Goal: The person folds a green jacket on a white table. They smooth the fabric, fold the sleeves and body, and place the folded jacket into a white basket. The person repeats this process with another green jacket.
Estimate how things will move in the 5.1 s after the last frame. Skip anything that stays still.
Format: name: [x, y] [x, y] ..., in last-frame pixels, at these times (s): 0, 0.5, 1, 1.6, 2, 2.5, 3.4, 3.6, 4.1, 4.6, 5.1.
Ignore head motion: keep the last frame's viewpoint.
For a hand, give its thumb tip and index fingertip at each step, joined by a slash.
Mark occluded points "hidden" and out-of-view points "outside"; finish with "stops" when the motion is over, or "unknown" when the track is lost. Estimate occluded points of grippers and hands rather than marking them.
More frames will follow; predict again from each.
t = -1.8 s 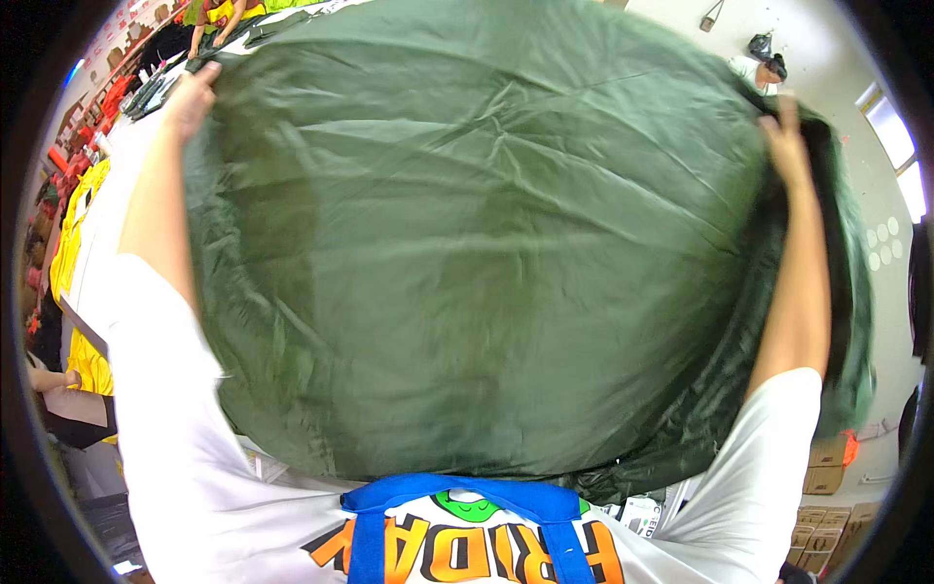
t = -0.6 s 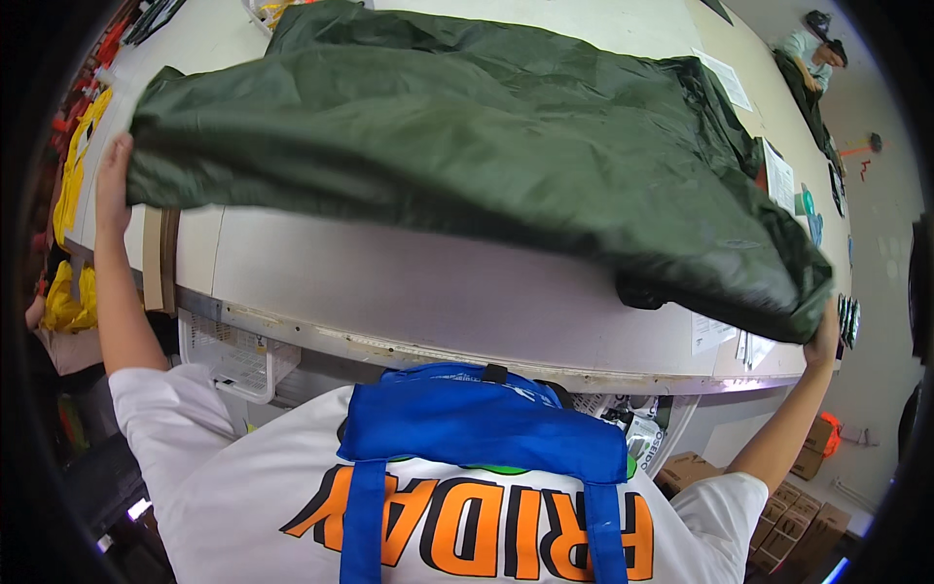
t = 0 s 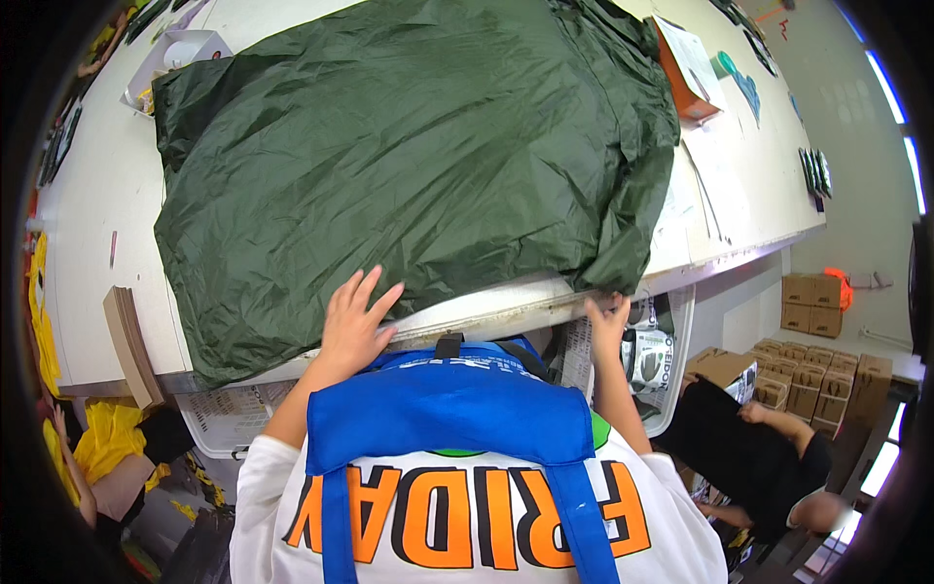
green jacket: [416, 161] [438, 172] [478, 162] [458, 158] [448, 177] [425, 201] [430, 202] [430, 198] [422, 201] stops
left hand: [389, 330]/[400, 289] [549, 318]/[563, 243] [609, 397]/[621, 386] [560, 234]/[535, 232] [618, 293]/[610, 277] [409, 278]/[397, 278] [463, 244]/[451, 221] [356, 280]/[352, 257] [338, 284]/[319, 270] [338, 315]/[334, 324] [289, 381]/[288, 377]
right hand: [597, 306]/[623, 295] [665, 283]/[652, 260] [678, 192]/[671, 149] [676, 172]/[672, 168] [666, 156]/[665, 138] [564, 224]/[558, 198] [556, 264]/[543, 248] [568, 217]/[576, 189] [584, 228]/[593, 199] [604, 189]/[620, 167] [640, 269]/[623, 256]

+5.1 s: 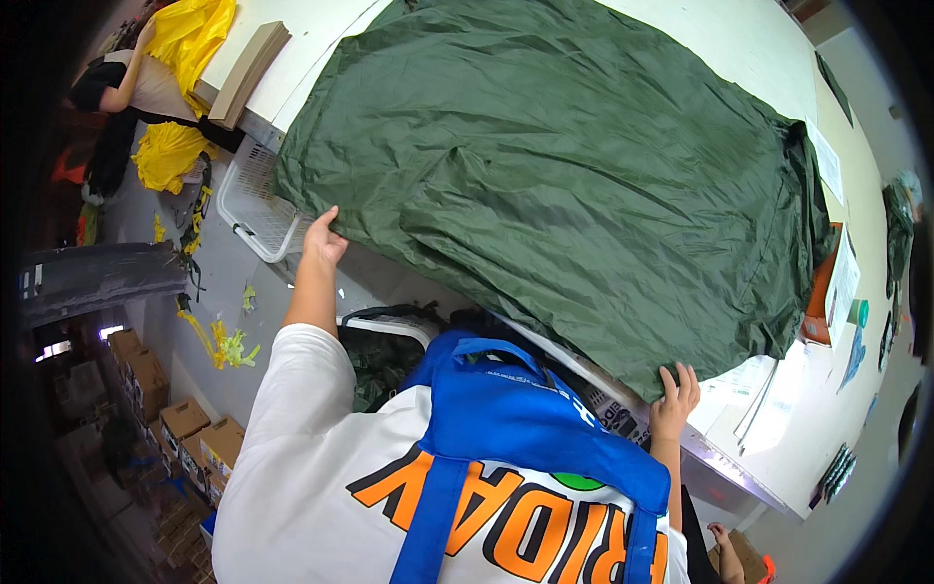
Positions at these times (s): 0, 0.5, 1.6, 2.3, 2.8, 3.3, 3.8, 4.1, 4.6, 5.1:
green jacket: [562, 190] [548, 174] [577, 217] [586, 179] [591, 225] [677, 208] [685, 235] [680, 239] [688, 226] [688, 225]
pink thread snips: [832, 303] [832, 303] [832, 303] [832, 303] [832, 303] [832, 303] [832, 303] [828, 312] [809, 258] [799, 267]
left hand: [335, 205]/[338, 204] [305, 82]/[300, 82] [544, 254]/[560, 217] [419, 2]/[416, 8] [655, 126]/[679, 108] [722, 243]/[742, 221] [758, 238]/[748, 223] [774, 245]/[770, 250] [765, 282]/[763, 264] [774, 276]/[749, 258]
right hand: [667, 398]/[666, 374] [764, 313]/[773, 300] [762, 387]/[768, 372] [678, 288]/[697, 262] [812, 242]/[828, 218] [912, 319]/[914, 301] [761, 321]/[760, 314] [822, 320]/[836, 326] [817, 259]/[797, 249] [806, 271]/[783, 260]

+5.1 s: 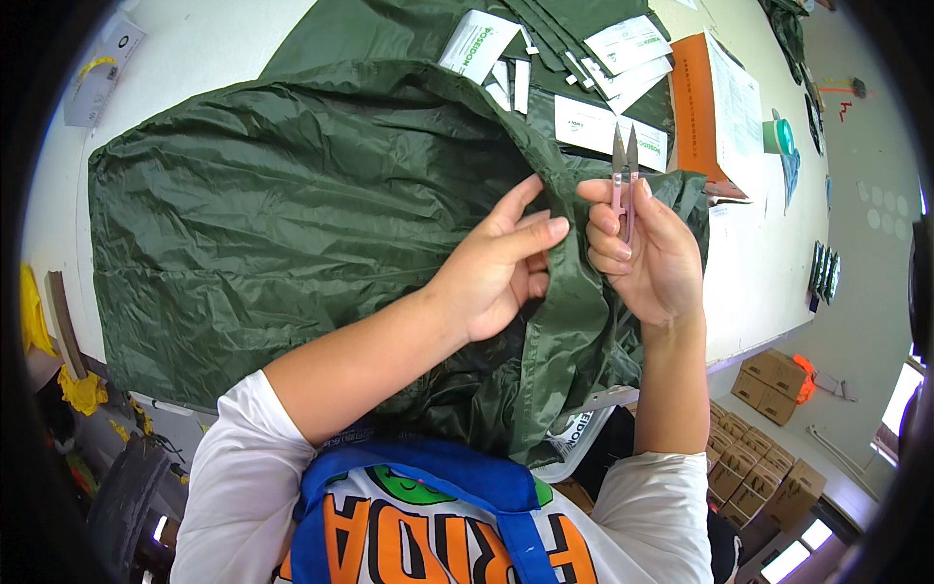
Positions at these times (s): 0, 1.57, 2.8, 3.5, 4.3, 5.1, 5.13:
green jacket: [372, 248] [364, 259] [365, 265] [385, 246] [391, 276] [437, 254] [440, 252]
pink thread snips: [625, 182] [596, 250] [597, 256] [675, 296] [692, 259] [642, 309] [644, 305]
left hand: [568, 234]/[535, 190] [558, 268]/[536, 237] [558, 274]/[539, 241] [576, 366]/[527, 281] [126, 163]/[151, 155] [535, 61]/[532, 45] [536, 63]/[536, 43]
right hand: [644, 180]/[582, 186] [598, 269]/[616, 228] [590, 265]/[607, 232] [671, 274]/[655, 269] [681, 254]/[687, 239] [639, 305]/[633, 301] [643, 301]/[635, 295]

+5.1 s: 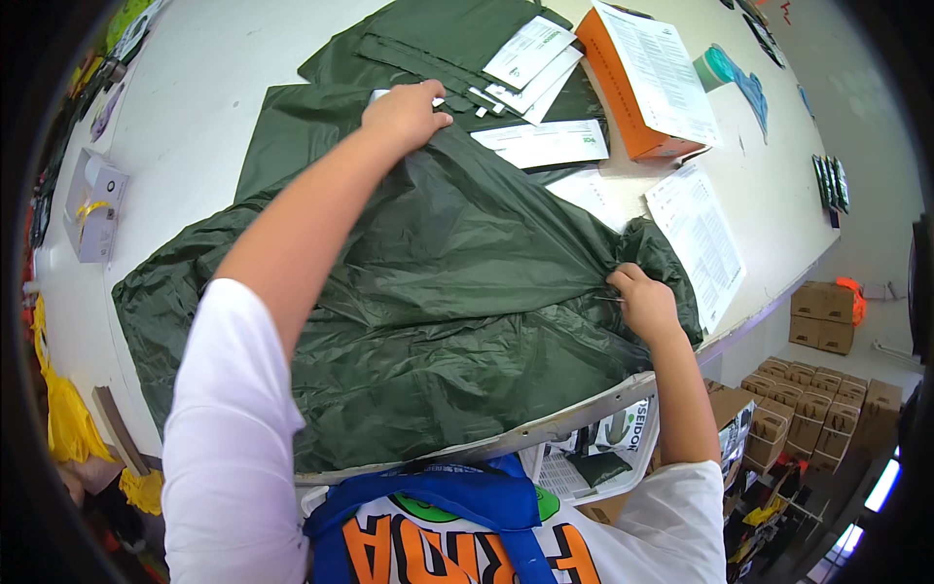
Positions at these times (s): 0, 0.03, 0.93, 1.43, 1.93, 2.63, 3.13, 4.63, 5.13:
green jacket: [416, 307] [418, 304] [298, 341] [285, 333] [280, 329] [300, 339] [305, 399] [313, 407] [298, 417]
pink thread snips: [619, 298] [618, 294] [432, 175] [439, 177] [441, 175] [427, 137] [526, 435] [598, 191] [598, 191]
left hand: [441, 112]/[435, 98] [442, 113]/[438, 95] [223, 298]/[207, 295] [191, 297]/[188, 283] [168, 271]/[185, 270] [196, 250]/[192, 237] [264, 472]/[253, 465] [229, 445]/[207, 459] [172, 467]/[168, 450]
right hand: [629, 294]/[621, 292] [629, 289]/[620, 286] [455, 164]/[437, 131] [462, 167]/[446, 135] [463, 163]/[447, 134] [469, 126]/[458, 115] [553, 414]/[546, 411] [395, 404]/[375, 370] [397, 451]/[391, 398]

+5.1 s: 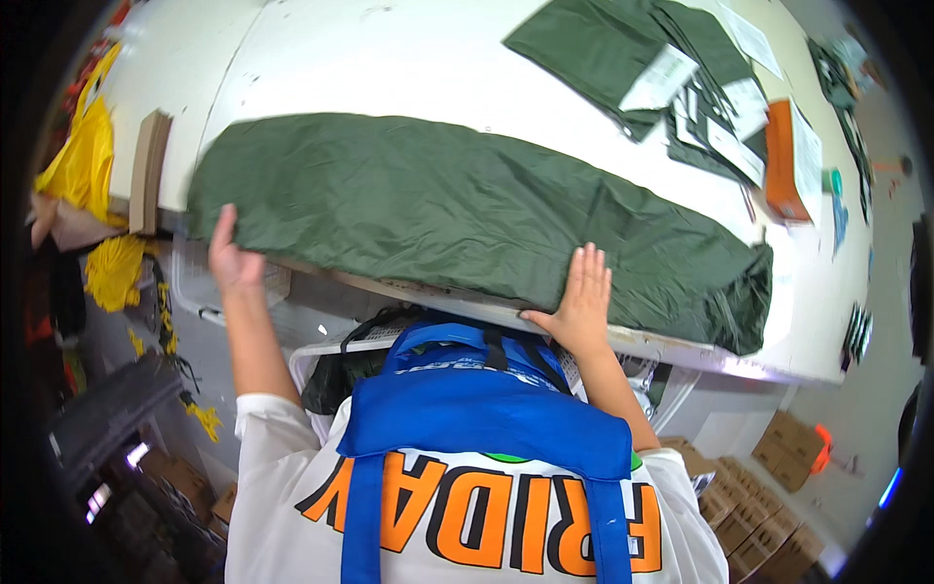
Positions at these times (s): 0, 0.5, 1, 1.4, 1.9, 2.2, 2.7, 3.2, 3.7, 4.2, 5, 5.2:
green jacket: [474, 219] [730, 291] [680, 266] [633, 262] [624, 255] [624, 241] [594, 235] [640, 246] [677, 255] [640, 243] [607, 224] [581, 224]
left hand: [229, 208]/[232, 191] [879, 321]/[894, 309] [603, 293]/[641, 259] [506, 176]/[497, 140] [488, 169]/[464, 155] [477, 185]/[478, 138] [467, 237]/[464, 185] [697, 186]/[684, 164] [733, 209]/[740, 202] [708, 193]/[710, 170] [663, 205]/[695, 162] [497, 223]/[508, 168]
right hand: [533, 309]/[582, 247] [512, 291]/[522, 264] [509, 286]/[516, 251] [458, 341]/[464, 324] [719, 317]/[715, 316] [711, 306]/[735, 312] [649, 221]/[677, 196] [702, 310]/[697, 304] [710, 319]/[720, 328] [698, 314]/[684, 297] [708, 231]/[720, 229] [700, 220]/[711, 219]

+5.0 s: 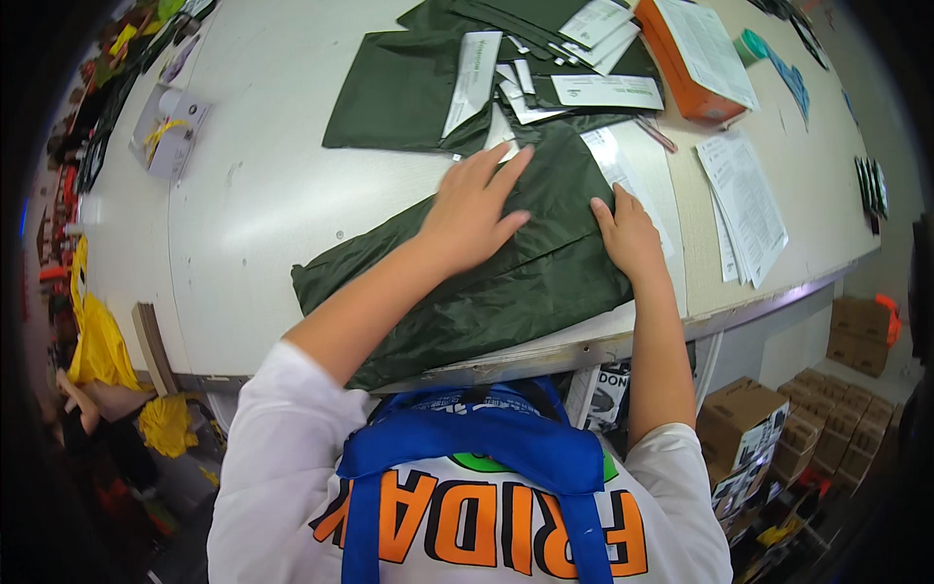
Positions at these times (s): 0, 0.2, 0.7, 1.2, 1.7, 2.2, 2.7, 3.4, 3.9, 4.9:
green jacket: [474, 263] [460, 270] [450, 288] [444, 288] [558, 245] [568, 240] [558, 237] [433, 273] [443, 275] [414, 287]
left hand: [511, 218]/[515, 154] [368, 317]/[346, 274] [363, 300]/[343, 266] [331, 315]/[306, 296] [542, 367]/[524, 244] [513, 306]/[467, 263] [473, 281]/[502, 280] [411, 330]/[399, 298] [394, 328]/[398, 301] [428, 359]/[439, 353]
right hand: [598, 204]/[622, 189] [592, 193]/[614, 179] [566, 211]/[564, 172] [555, 221]/[567, 175] [545, 255]/[545, 241] [563, 340]/[556, 329] [638, 237]/[626, 241] [500, 316]/[529, 283] [496, 263]/[507, 244] [475, 344]/[465, 286]

